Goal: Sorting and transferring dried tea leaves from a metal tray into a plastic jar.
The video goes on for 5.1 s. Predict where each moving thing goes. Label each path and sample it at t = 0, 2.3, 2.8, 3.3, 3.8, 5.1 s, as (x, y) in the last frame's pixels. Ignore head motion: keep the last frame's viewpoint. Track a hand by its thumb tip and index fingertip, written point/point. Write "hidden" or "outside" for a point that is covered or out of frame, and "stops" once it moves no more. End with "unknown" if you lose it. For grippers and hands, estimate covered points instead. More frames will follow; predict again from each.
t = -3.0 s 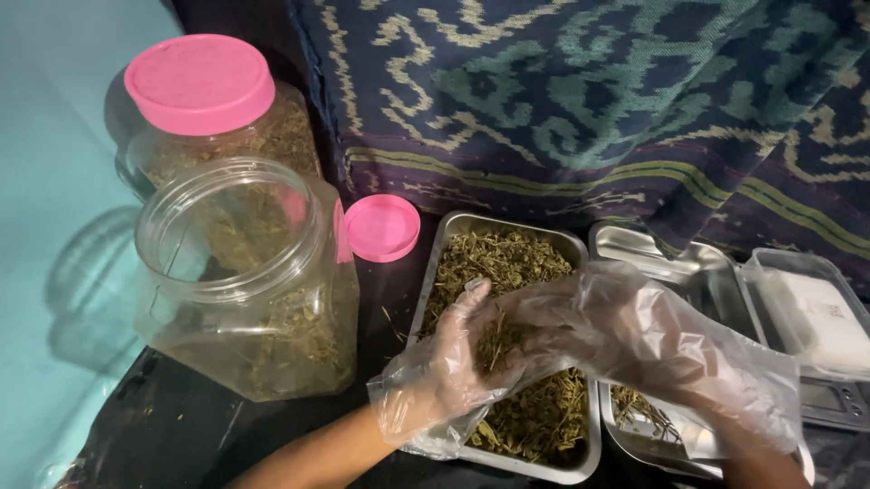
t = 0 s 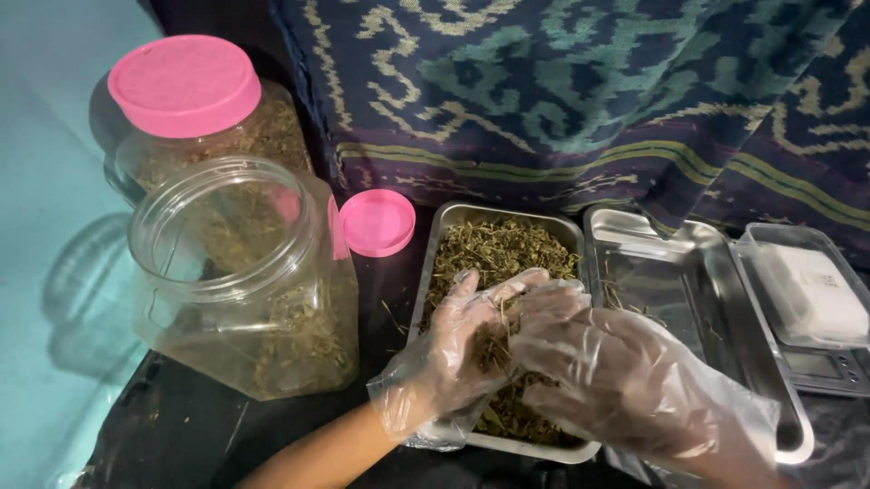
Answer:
right hand: (628, 356)/(583, 318) (590, 329)/(592, 311) (598, 294)/(597, 300) (721, 350)/(686, 310) (648, 341)/(653, 322) (741, 291)/(705, 247)

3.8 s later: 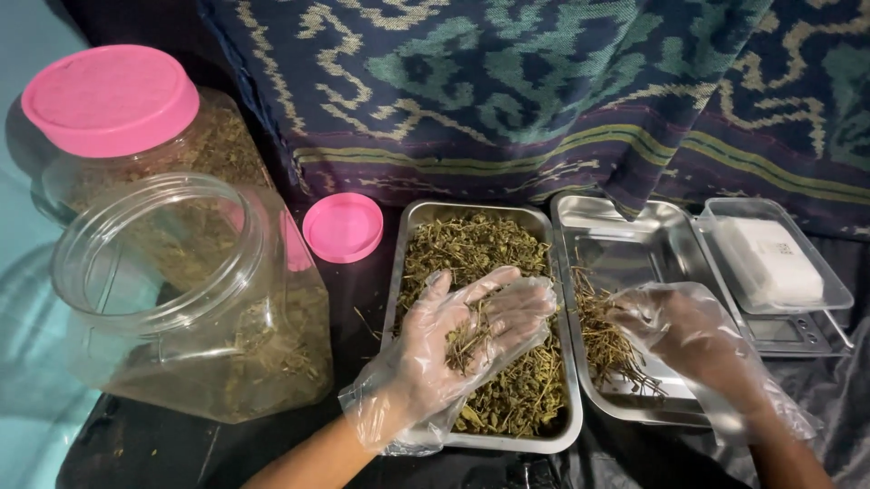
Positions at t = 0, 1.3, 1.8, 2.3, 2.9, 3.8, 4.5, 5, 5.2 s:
left hand: (445, 267)/(517, 272) (446, 267)/(517, 272) (445, 273)/(520, 268) (449, 273)/(519, 277) (457, 275)/(518, 275) (457, 290)/(500, 276) (445, 272)/(510, 271) (447, 271)/(518, 273) (445, 270)/(519, 274)
right hand: (619, 321)/(623, 302) (699, 265)/(663, 225) (573, 288)/(538, 302) (532, 300)/(506, 289) (531, 277)/(492, 308) (644, 321)/(577, 320) (547, 291)/(535, 270) (670, 286)/(630, 269) (657, 294)/(659, 281)

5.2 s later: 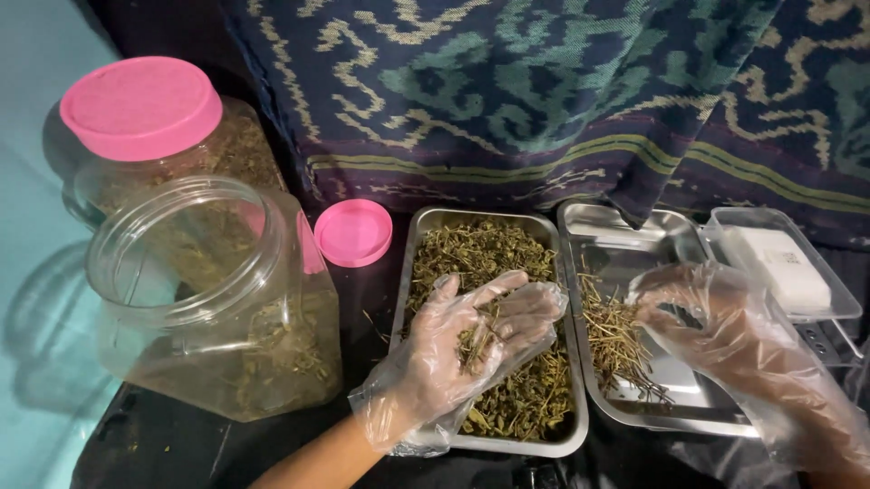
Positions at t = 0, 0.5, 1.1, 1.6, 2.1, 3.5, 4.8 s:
right hand: (665, 300)/(667, 287) (727, 350)/(684, 249) (662, 321)/(644, 303) (634, 322)/(619, 307) (544, 351)/(503, 332) (510, 339)/(499, 307) (549, 298)/(542, 274)

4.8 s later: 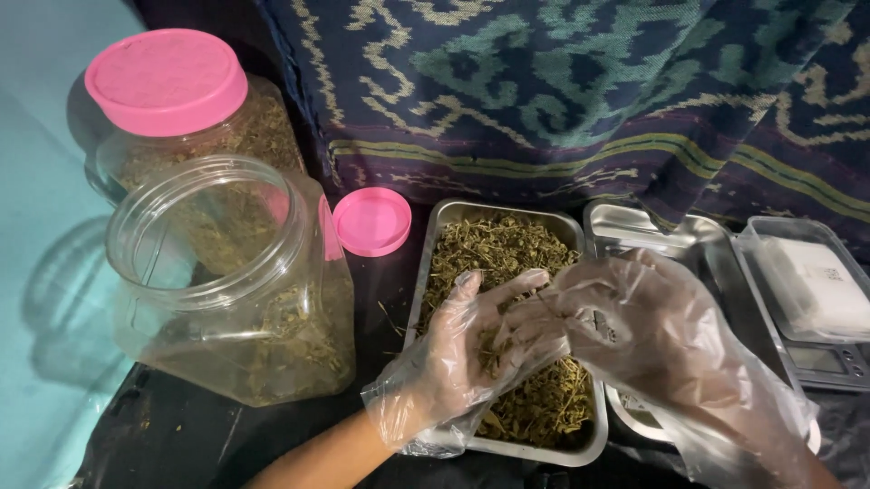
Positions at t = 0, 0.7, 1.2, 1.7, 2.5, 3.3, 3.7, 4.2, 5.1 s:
right hand: (569, 302)/(564, 278) (698, 360)/(716, 304) (641, 340)/(613, 295) (522, 354)/(490, 355) (715, 388)/(581, 291) (610, 329)/(588, 286) (654, 328)/(648, 312) (647, 333)/(639, 317) (576, 292)/(528, 315)

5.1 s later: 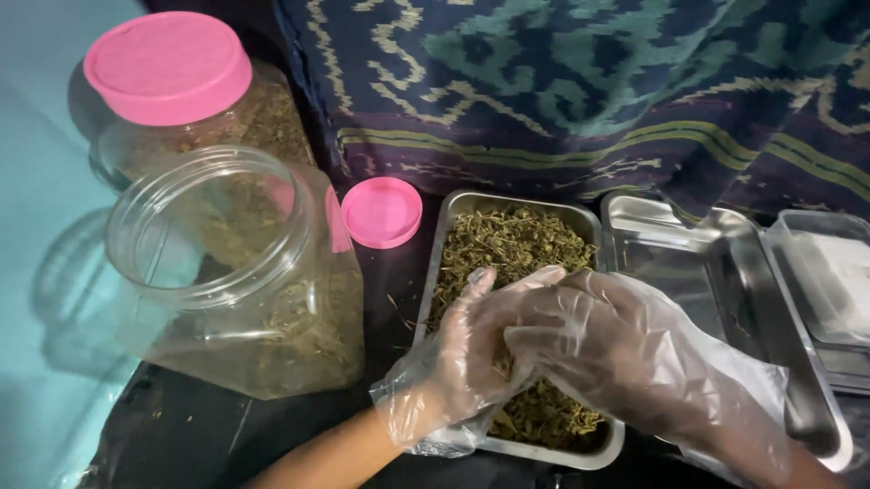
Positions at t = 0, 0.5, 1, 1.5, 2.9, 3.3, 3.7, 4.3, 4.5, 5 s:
left hand: (493, 269)/(561, 276) (495, 273)/(560, 278) (495, 273)/(560, 285) (494, 270)/(563, 278) (493, 262)/(585, 282) (491, 264)/(590, 283) (494, 268)/(594, 281) (498, 270)/(595, 285) (497, 271)/(593, 279) (513, 289)/(581, 283)
right hand: (594, 292)/(543, 314) (715, 416)/(505, 324) (668, 356)/(562, 321) (557, 331)/(538, 295) (594, 299)/(542, 277) (713, 330)/(585, 296) (731, 338)/(578, 281) (648, 329)/(580, 312) (740, 326)/(578, 273) (580, 335)/(599, 349)

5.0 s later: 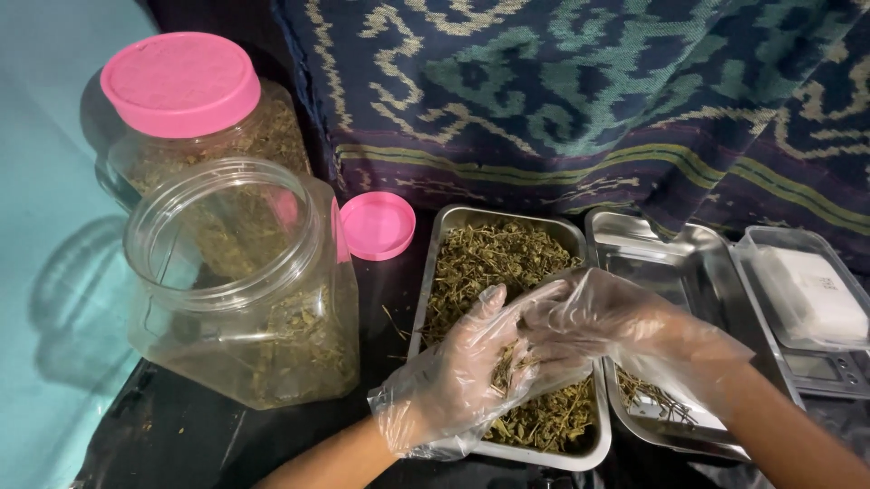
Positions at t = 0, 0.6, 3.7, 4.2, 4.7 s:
left hand: (502, 293)/(565, 288) (484, 274)/(559, 271) (514, 349)/(499, 312) (499, 331)/(539, 335) (464, 273)/(532, 268)
right hand: (565, 336)/(583, 350) (556, 307)/(538, 302) (411, 275)/(418, 230) (331, 220)/(305, 201) (577, 306)/(555, 305)

